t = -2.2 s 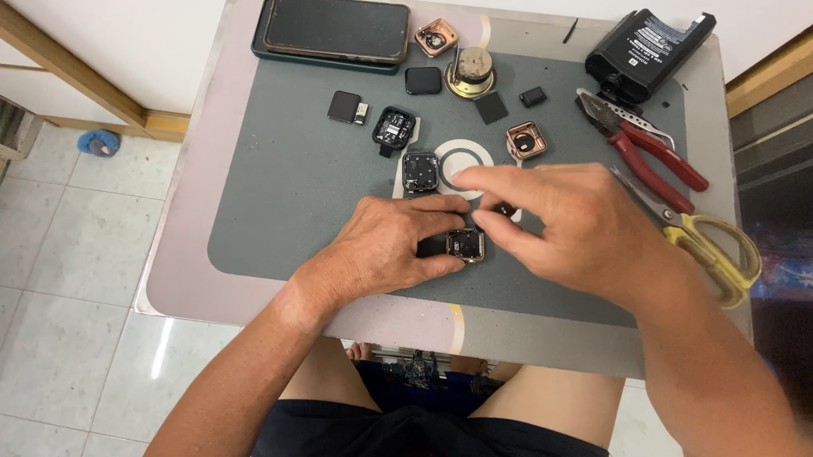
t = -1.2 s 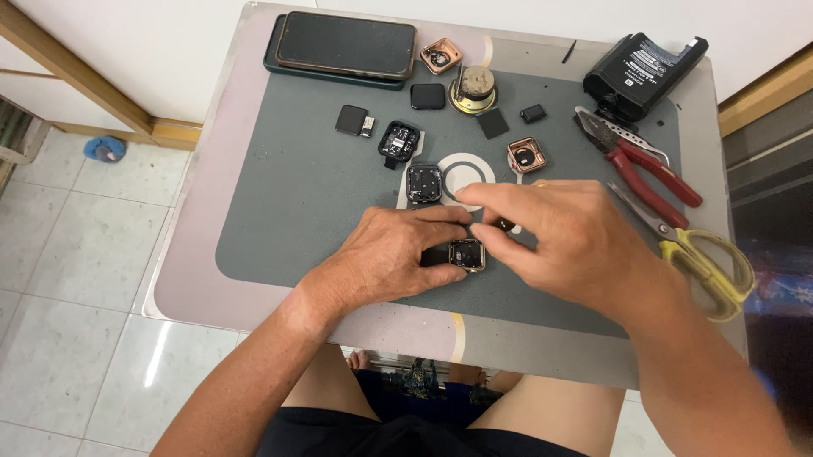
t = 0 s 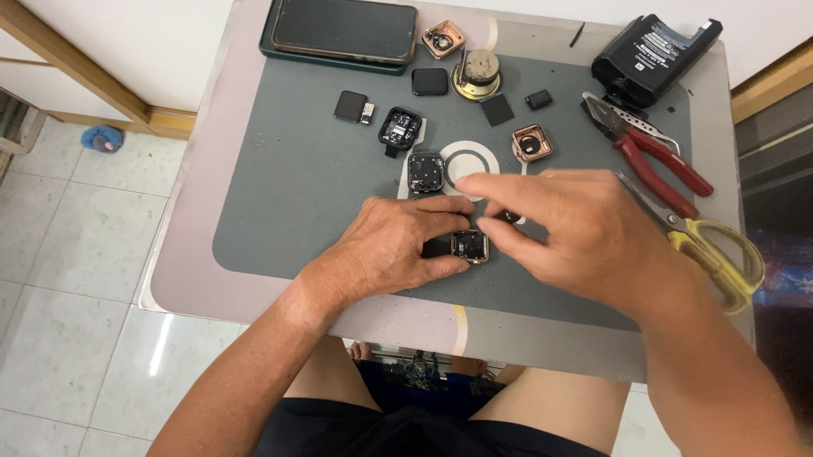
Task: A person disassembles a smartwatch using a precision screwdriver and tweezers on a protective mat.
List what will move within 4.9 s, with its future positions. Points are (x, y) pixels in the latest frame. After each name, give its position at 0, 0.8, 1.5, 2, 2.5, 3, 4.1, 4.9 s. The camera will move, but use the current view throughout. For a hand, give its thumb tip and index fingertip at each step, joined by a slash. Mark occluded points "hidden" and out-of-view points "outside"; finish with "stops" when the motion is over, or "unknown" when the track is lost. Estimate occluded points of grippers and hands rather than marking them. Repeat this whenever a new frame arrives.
left hand: (460, 260)/(465, 226) (460, 260)/(468, 227) (462, 261)/(466, 224) (457, 257)/(469, 225) (456, 257)/(468, 225) (445, 255)/(466, 219) stops
right hand: (487, 213)/(465, 188) (515, 205)/(499, 205) (495, 213)/(453, 188) (480, 207)/(458, 179) (479, 194)/(459, 182) (496, 191)/(465, 204) (485, 191)/(461, 195) (481, 200)/(453, 192)

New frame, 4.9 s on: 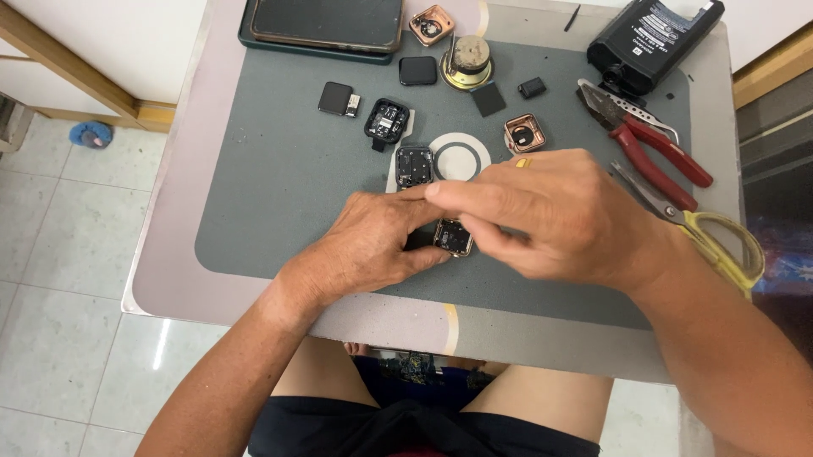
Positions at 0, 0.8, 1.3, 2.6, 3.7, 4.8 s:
left hand: (436, 251)/(464, 211) (439, 248)/(448, 218) (437, 250)/(457, 219) (440, 247)/(458, 222) (445, 251)/(472, 205) (444, 252)/(454, 223)
right hand: (471, 196)/(440, 189) (476, 193)/(442, 203) (460, 210)/(450, 201) (482, 217)/(446, 205) (469, 208)/(448, 191) (486, 194)/(444, 186)

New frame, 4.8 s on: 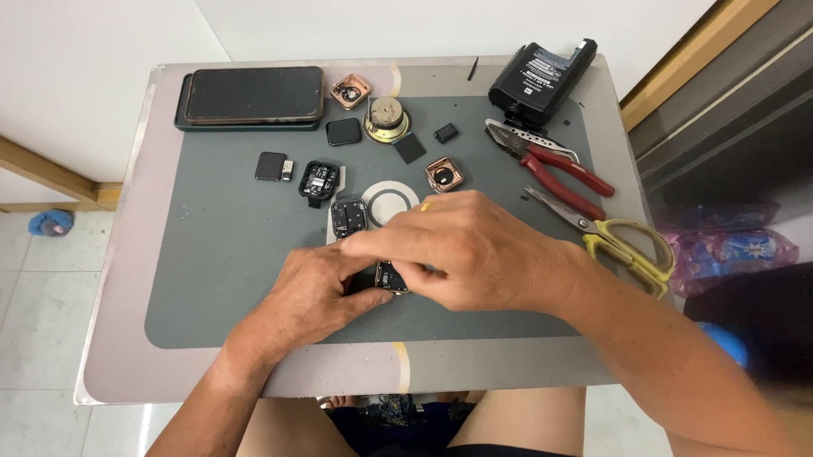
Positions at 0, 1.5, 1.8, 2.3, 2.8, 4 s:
left hand: (385, 293)/(391, 265) (384, 293)/(403, 248) (385, 291)/(401, 243) (385, 293)/(398, 247) (386, 291)/(395, 253) (387, 292)/(394, 254)
right hand: (396, 240)/(348, 242) (386, 250)/(351, 248) (388, 252)/(349, 243) (397, 249)/(346, 245) (384, 243)/(358, 237) (410, 262)/(387, 241)

